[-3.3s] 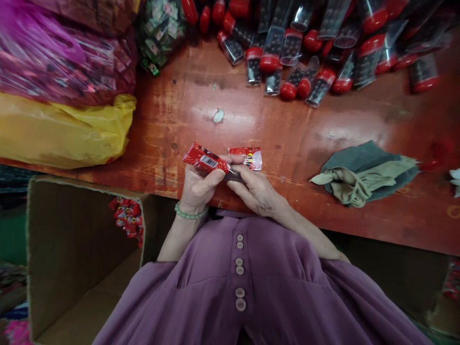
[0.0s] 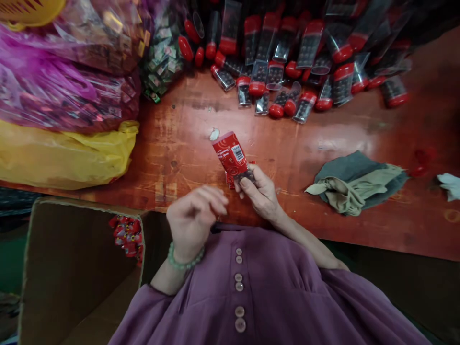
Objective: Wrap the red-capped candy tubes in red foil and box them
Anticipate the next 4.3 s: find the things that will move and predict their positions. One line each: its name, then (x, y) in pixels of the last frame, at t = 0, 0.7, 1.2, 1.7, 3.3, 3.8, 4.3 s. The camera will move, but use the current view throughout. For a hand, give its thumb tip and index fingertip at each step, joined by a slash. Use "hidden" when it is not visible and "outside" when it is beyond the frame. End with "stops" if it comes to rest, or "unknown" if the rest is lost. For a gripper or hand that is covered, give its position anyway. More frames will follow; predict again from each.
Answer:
red foil wrapper sleeve: (231, 155) (218, 164) (219, 167) (219, 173) (216, 179) hidden hidden
red-capped candy tube: (247, 176) (238, 180) (241, 179) (238, 183) (217, 179) hidden hidden
right hand: (241, 180)/(234, 174) (230, 185)/(226, 179) (232, 184)/(232, 179) (226, 192)/(233, 185) (224, 194)/(229, 190) (229, 213)/(222, 202) (347, 196)/(346, 182)

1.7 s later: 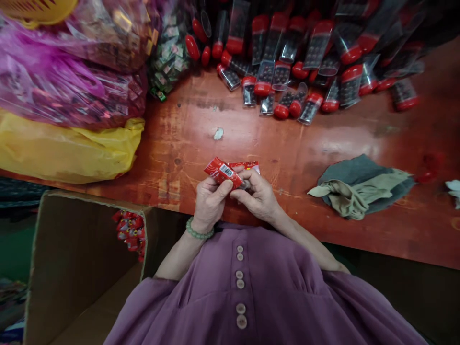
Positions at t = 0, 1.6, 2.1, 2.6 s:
red-capped candy tube: (241, 182) (221, 178) hidden hidden
left hand: (232, 179)/(236, 172) (227, 190)/(230, 179) unknown
right hand: (229, 191)/(235, 184) (226, 193)/(231, 189) (231, 212)/(225, 200) (351, 199)/(350, 185)

